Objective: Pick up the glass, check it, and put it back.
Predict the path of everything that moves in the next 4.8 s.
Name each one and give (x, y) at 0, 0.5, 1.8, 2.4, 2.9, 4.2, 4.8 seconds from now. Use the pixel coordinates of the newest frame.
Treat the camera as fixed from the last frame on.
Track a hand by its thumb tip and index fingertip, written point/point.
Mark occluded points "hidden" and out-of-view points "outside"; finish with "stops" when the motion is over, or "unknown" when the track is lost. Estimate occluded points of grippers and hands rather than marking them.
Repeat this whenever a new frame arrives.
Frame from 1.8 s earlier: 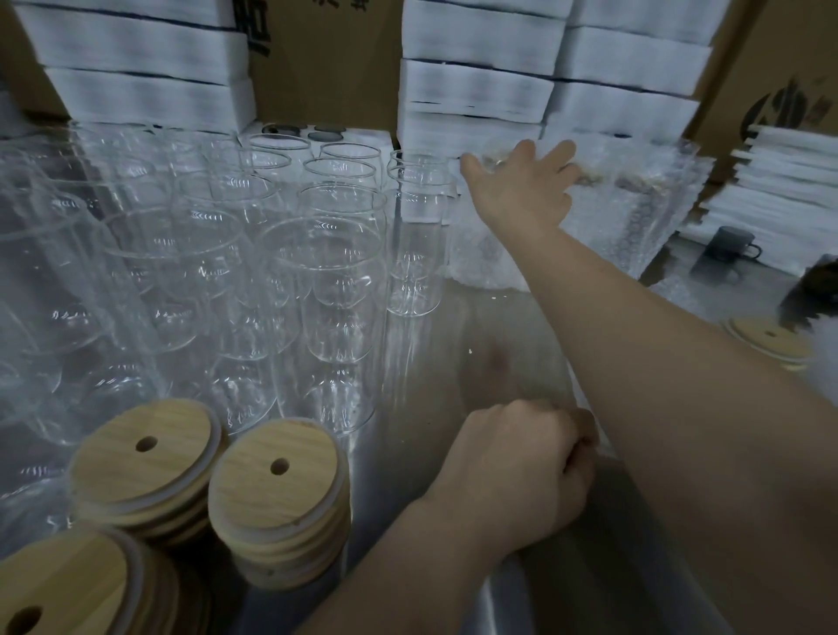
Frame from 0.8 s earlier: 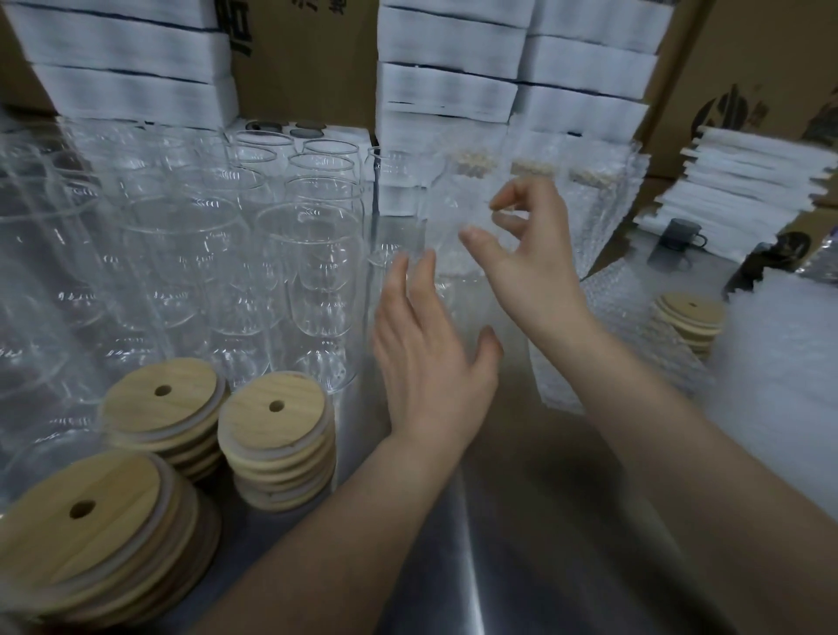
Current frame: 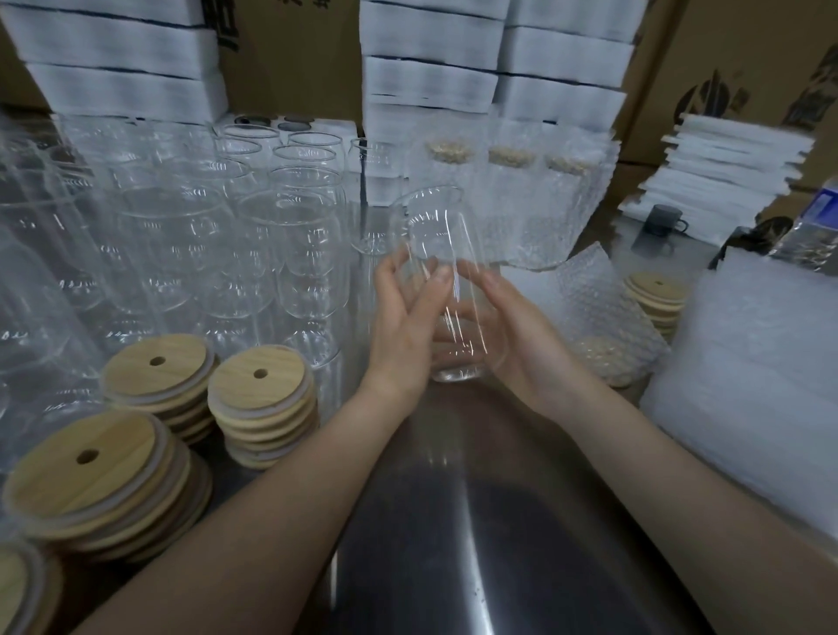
clear drinking glass: (445, 284) (459, 284) (455, 290) (450, 298) (443, 293) (440, 293) (464, 289)
left hand: (451, 274)/(421, 249) (442, 259)/(451, 261) (397, 241)/(444, 254) (370, 232)/(470, 260) (376, 247)/(444, 268) (402, 257)/(452, 269) (387, 229)/(469, 255)
right hand: (471, 271)/(446, 264) (440, 302)/(481, 246) (425, 310)/(481, 244) (460, 295)/(453, 261) (431, 306)/(477, 234) (424, 320)/(474, 228) (481, 278)/(471, 247)

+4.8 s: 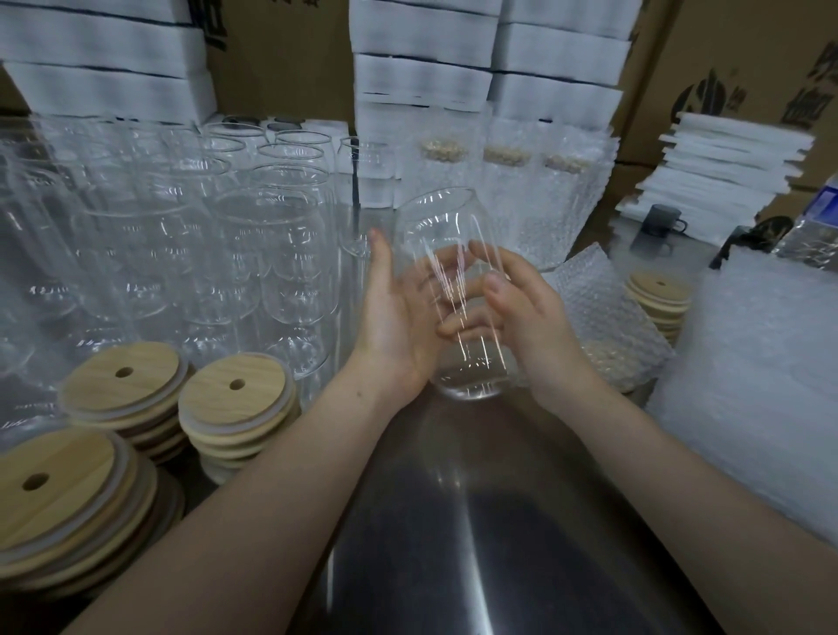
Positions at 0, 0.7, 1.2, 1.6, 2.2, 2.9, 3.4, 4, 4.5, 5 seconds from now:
clear drinking glass: (458, 292) (490, 263) (485, 273) (474, 286) (473, 267) (462, 276) (456, 281) (461, 294) (448, 301) (446, 299)
left hand: (376, 229)/(463, 256) (519, 331)/(459, 240) (488, 325)/(450, 237) (478, 322)/(461, 244) (474, 325)/(432, 236) (498, 303)/(445, 250) (408, 239)/(463, 286) (426, 245)/(516, 277) (415, 238)/(493, 286) (414, 247)/(463, 294)
right hand: (475, 280)/(465, 247) (548, 224)/(501, 209) (537, 227)/(498, 225) (541, 225)/(523, 243) (490, 293)/(487, 215) (524, 232)/(504, 205) (435, 348)/(448, 228) (449, 299)/(457, 234) (484, 302)/(456, 249) (449, 361)/(442, 250)

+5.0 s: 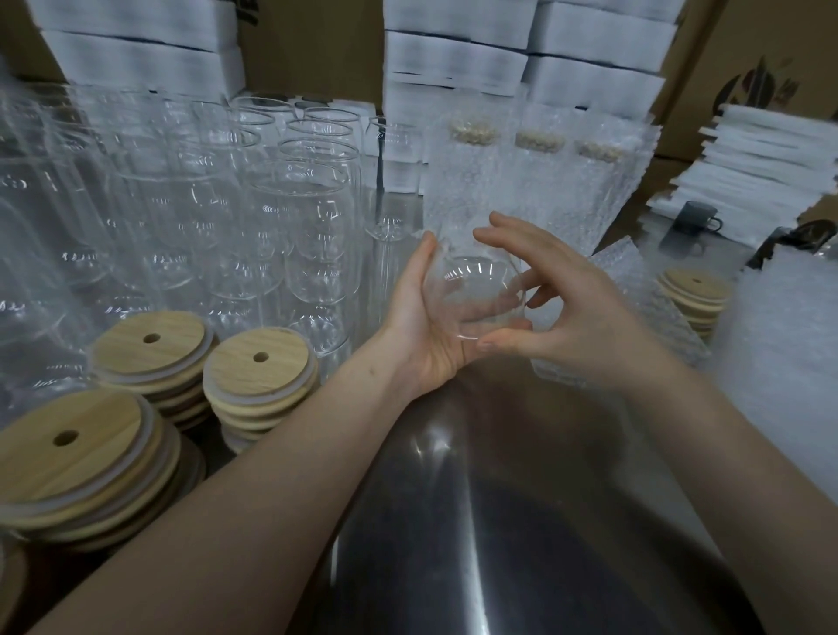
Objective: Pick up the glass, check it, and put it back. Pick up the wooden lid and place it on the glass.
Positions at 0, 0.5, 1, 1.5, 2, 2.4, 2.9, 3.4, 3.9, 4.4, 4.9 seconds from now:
clear drinking glass: (473, 284) (481, 279) (486, 281) (490, 285) (465, 252) (464, 253) (459, 253) (450, 248) (435, 245) (438, 252) (438, 252)
round wooden lid: hidden hidden hidden hidden hidden (630, 369) (614, 366) (539, 322) (524, 284) (553, 284) (565, 274)
bubble wrap pouch: (619, 308) (619, 308) (619, 308) (619, 308) (585, 311) (587, 283) (651, 297) stops
left hand: (442, 229)/(488, 281) (449, 233)/(517, 280) (447, 236)/(524, 269) (443, 231)/(528, 267) (465, 244)/(416, 217) (462, 246)/(414, 219) (491, 267)/(425, 222) (482, 277)/(413, 224) (474, 268)/(384, 218) (459, 282)/(394, 199) (561, 324)/(555, 249)
right hand: (474, 346)/(473, 232) (447, 332)/(495, 235) (497, 264)/(502, 225) (549, 245)/(512, 224) (584, 303)/(586, 349) (566, 303)/(553, 332) (603, 375)/(582, 342) (516, 287)/(505, 293) (512, 275)/(495, 246) (529, 250)/(523, 247) (581, 238)/(522, 235)

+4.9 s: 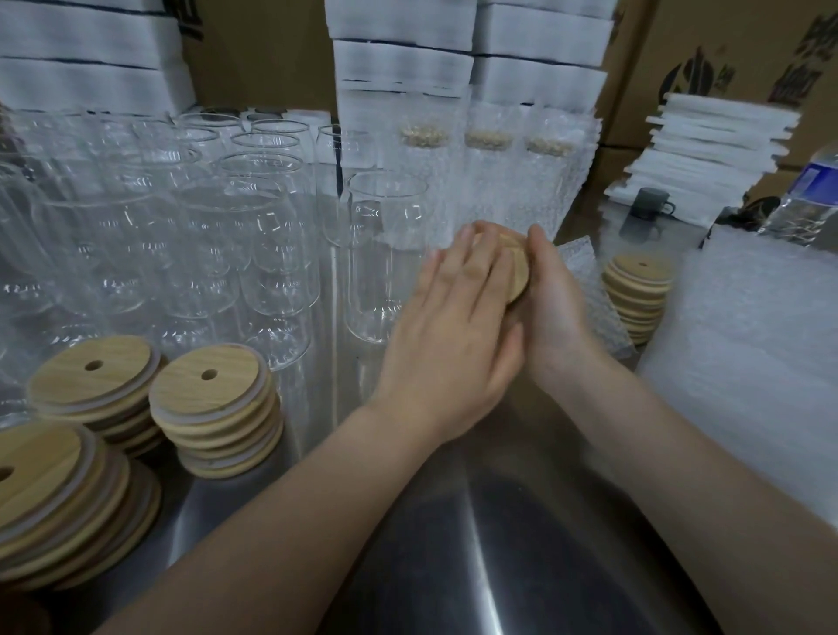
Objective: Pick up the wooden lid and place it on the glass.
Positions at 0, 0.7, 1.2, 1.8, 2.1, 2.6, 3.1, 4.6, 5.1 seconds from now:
clear drinking glass: (385, 258) (385, 258) (385, 258) (385, 258) (385, 258) (385, 258) (385, 252) (449, 265) (441, 259)
round wooden lid: (505, 268) (504, 248) (500, 260) (482, 255) (483, 247) (519, 246) (499, 247) (505, 229) (497, 229)
left hand: (509, 317)/(499, 245) (508, 345)/(533, 263) (485, 316)/(475, 222) (492, 345)/(509, 239) (487, 331)/(507, 233) (439, 295)/(391, 190) (432, 284)/(332, 244) (421, 311)/(392, 228) (436, 307)/(391, 228)
right hand: (527, 232)/(471, 233) (556, 219)/(497, 208) (515, 206)/(462, 228) (517, 229)/(467, 222) (516, 224)/(472, 214) (546, 218)/(510, 207) (526, 208)/(487, 211) (497, 224)/(493, 187) (516, 207)/(502, 168)

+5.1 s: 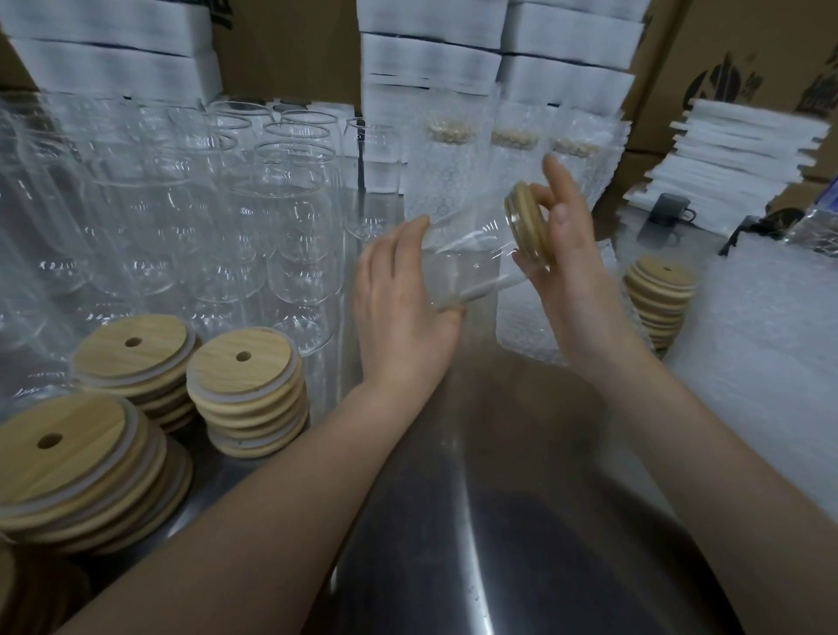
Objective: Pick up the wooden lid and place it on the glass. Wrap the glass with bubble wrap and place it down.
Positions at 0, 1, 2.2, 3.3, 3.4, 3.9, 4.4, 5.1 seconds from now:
clear drinking glass: (469, 254) (407, 242) (404, 250) (404, 250) (404, 250) (474, 171) (506, 226) (547, 232)
round wooden lid: (528, 227) (410, 170) (410, 172) (410, 172) (410, 172) (575, 89) (593, 142) (622, 160)
bubble wrap pouch: (550, 308) (549, 306) (510, 304) (507, 315) (506, 322) (509, 309) (516, 320) (506, 299)
left hand: (459, 302)/(420, 221) (445, 278)/(358, 235) (493, 310)/(460, 269) (473, 324)/(491, 284) (470, 323)/(485, 313) (476, 318)/(513, 294) (494, 316)/(501, 292) (459, 300)/(457, 248)
right hand: (549, 205)/(536, 166) (532, 296)/(532, 304) (510, 270)/(502, 255) (460, 203)/(486, 140) (388, 218)/(454, 129) (509, 115)/(546, 106) (567, 161)/(547, 161) (569, 167)/(622, 152)

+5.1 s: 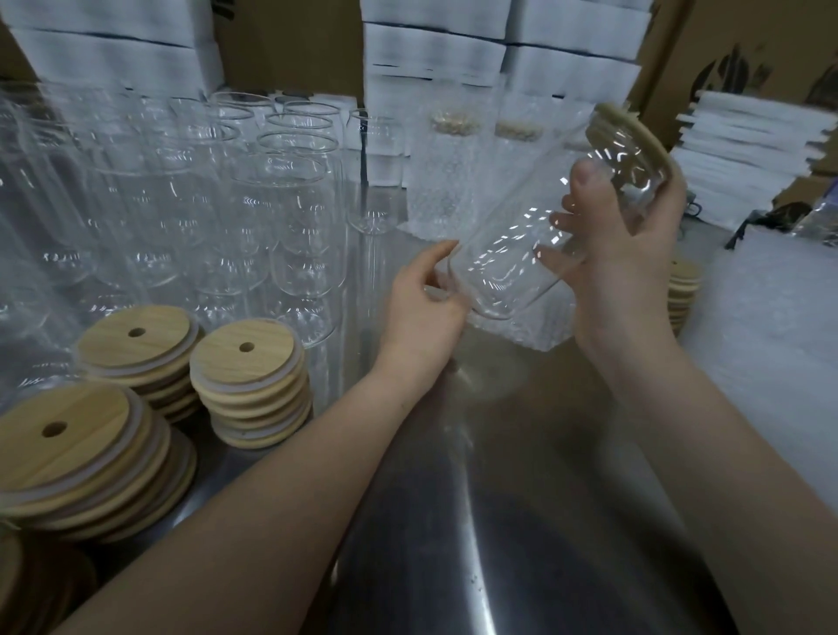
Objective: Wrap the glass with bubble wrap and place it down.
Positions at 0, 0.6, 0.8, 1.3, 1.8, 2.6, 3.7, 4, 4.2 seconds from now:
clear drinking glass: (553, 223) (559, 229) (556, 232) (519, 232) (536, 227) (504, 242) (508, 260) stops
round wooden lid: (630, 149) (633, 161) (629, 162) (564, 175) (603, 157) (526, 188) (536, 181) (513, 181) (513, 184)
bubble wrap pouch: (511, 291) (513, 278) (510, 273) (483, 254) (500, 250) (493, 258) (511, 245) (504, 235) (505, 234)
left hand: (463, 293)/(461, 240) (486, 289)/(482, 237) (546, 334)/(501, 220) (516, 286)/(435, 185) (520, 319)/(434, 206) (531, 276)/(462, 205) (469, 343)/(459, 223) (459, 319)/(459, 239) (462, 303)/(461, 240)
right hand: (576, 156)/(630, 142) (572, 180)/(643, 160) (569, 181)/(641, 161) (502, 220)/(579, 174) (542, 190)/(615, 160) (470, 242)/(547, 178) (562, 241)/(543, 213) (563, 201)/(558, 180) (566, 199)/(556, 184)

